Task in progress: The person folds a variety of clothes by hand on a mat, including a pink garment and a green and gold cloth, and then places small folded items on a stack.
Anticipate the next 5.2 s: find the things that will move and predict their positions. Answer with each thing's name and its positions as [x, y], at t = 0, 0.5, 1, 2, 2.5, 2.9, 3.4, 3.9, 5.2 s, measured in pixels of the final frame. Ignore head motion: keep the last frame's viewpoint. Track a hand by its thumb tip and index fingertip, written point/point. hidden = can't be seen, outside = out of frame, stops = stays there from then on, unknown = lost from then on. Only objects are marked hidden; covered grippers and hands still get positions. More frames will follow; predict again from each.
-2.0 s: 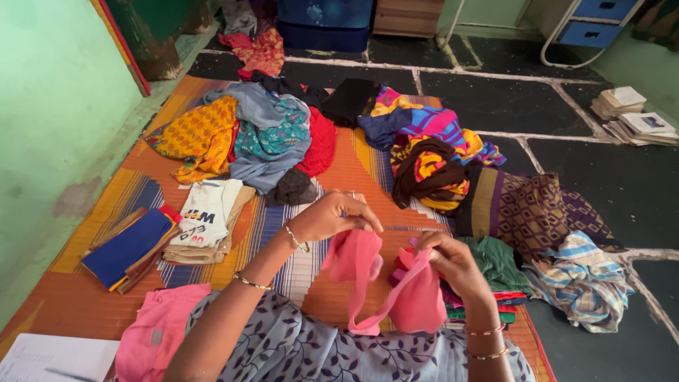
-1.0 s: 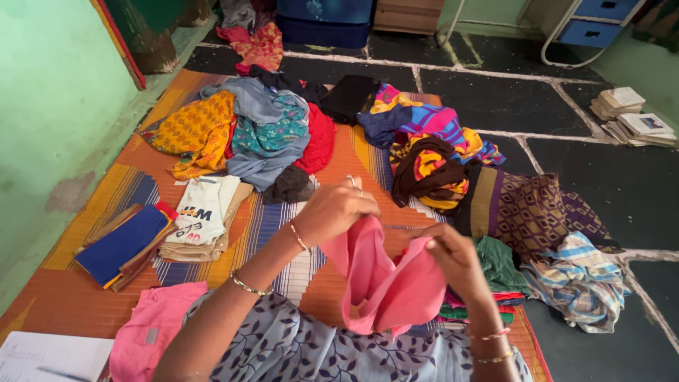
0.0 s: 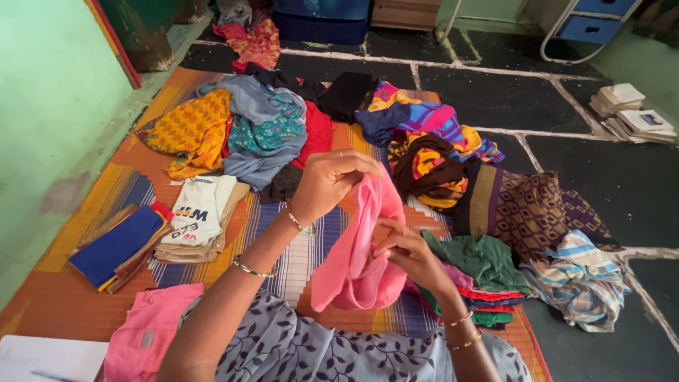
small pink blouse: [361, 249] [371, 247] [351, 260] [386, 273] [380, 269] [363, 271] [361, 248] [387, 247] [348, 261]
left hand: [362, 171]/[377, 168] [343, 171]/[358, 168] [347, 172]/[359, 165] [407, 231]/[411, 214] [381, 219]/[382, 214] [368, 222]/[368, 218] [337, 211]/[336, 204] [338, 212]/[336, 206] [303, 277]/[310, 278]
right hand: [384, 254]/[379, 253] [400, 244]/[395, 241] [388, 304]/[381, 302] [417, 220]/[419, 218] [411, 265]/[420, 258] [396, 280]/[403, 263] [414, 258]/[418, 241] [448, 231]/[449, 218] [343, 317]/[338, 312]

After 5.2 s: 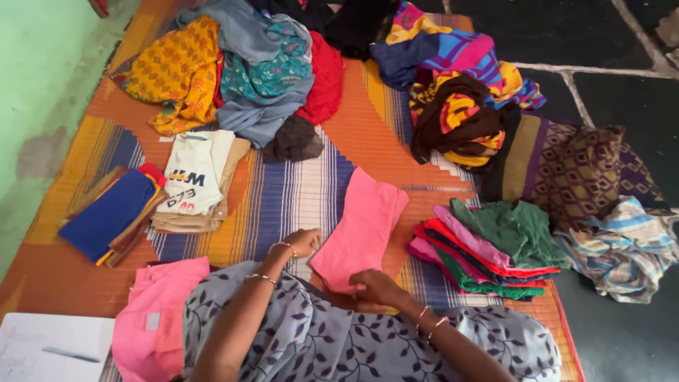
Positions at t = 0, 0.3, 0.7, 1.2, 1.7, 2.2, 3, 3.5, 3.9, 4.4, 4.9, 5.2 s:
small pink blouse: [361, 228] [360, 238] [363, 237] [357, 243] [355, 239] [354, 235] [354, 232] [356, 233] [356, 233] [354, 238] stops
left hand: [312, 244]/[319, 245] [331, 229]/[331, 230] [356, 216]/[356, 215] [352, 210]/[354, 211] [332, 194]/[334, 191] [332, 188]/[338, 193] [331, 184]/[337, 188] [337, 183]/[339, 189] [337, 181]/[337, 188] [331, 179]/[333, 192] [329, 174]/[326, 176] [334, 178]/[337, 170]
right hand: [357, 290]/[352, 284] [354, 271]/[352, 268] [383, 216]/[390, 209] [357, 210]/[359, 201] [385, 184]/[380, 177] [370, 185]/[362, 180] [363, 177]/[360, 170] [355, 180]/[351, 174] [357, 176]/[352, 173] [344, 193]/[340, 190] [350, 194]/[347, 185] [342, 202]/[336, 190]

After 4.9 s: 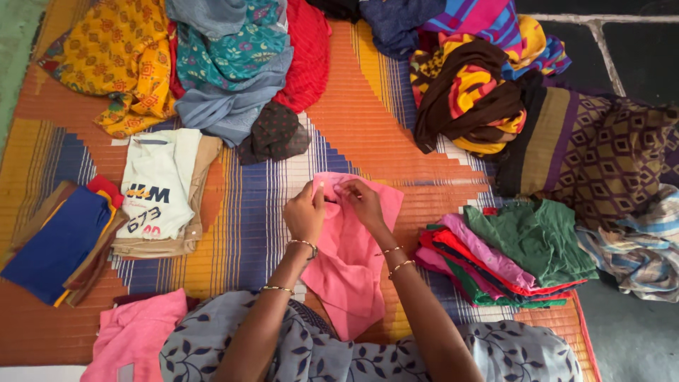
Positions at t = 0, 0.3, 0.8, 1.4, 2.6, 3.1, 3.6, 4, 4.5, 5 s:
small pink blouse: [350, 253] [350, 255] [347, 254] [345, 252] [353, 245] [356, 244] [358, 243] [360, 240] [362, 243] [362, 251]
left hand: [321, 186]/[318, 187] [327, 195]/[330, 184] [311, 186]/[307, 182] [303, 179]/[296, 183] [349, 210]/[350, 192] [350, 215]/[350, 199] [352, 218]/[354, 204] [348, 222]/[352, 205] [344, 227]/[349, 208] [348, 240]/[355, 228]
right hand: [349, 196]/[345, 185] [339, 206]/[332, 193] [337, 207]/[334, 191] [342, 197]/[340, 193] [383, 188]/[376, 186] [380, 197]/[381, 200] [392, 202]/[395, 202] [393, 218]/[407, 209] [363, 269]/[367, 270] [395, 262]/[397, 269]

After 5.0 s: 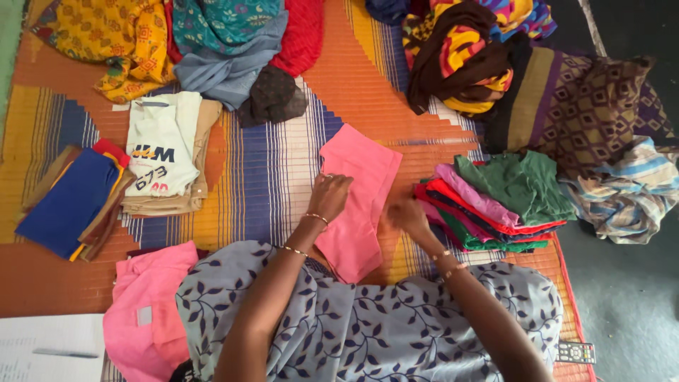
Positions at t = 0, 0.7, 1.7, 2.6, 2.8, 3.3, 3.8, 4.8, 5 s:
small pink blouse: [359, 202] [353, 173] [353, 173] [362, 174] [362, 176] [364, 180] [360, 150] [352, 154] [355, 156]
left hand: [346, 192]/[352, 180] [368, 194]/[361, 163] [376, 203]/[370, 169] [395, 237]/[394, 229] [389, 250]/[394, 237] [368, 197]/[368, 193] [333, 157]/[349, 169] [323, 197]/[318, 195] [318, 208]/[313, 205]
right hand: [389, 213]/[391, 220] [391, 130]/[397, 121] [386, 140]/[390, 136] [389, 173]/[389, 175] [394, 169]/[392, 177] [383, 211]/[391, 211] [383, 157]/[372, 160] [354, 198]/[352, 178] [352, 201]/[350, 179]

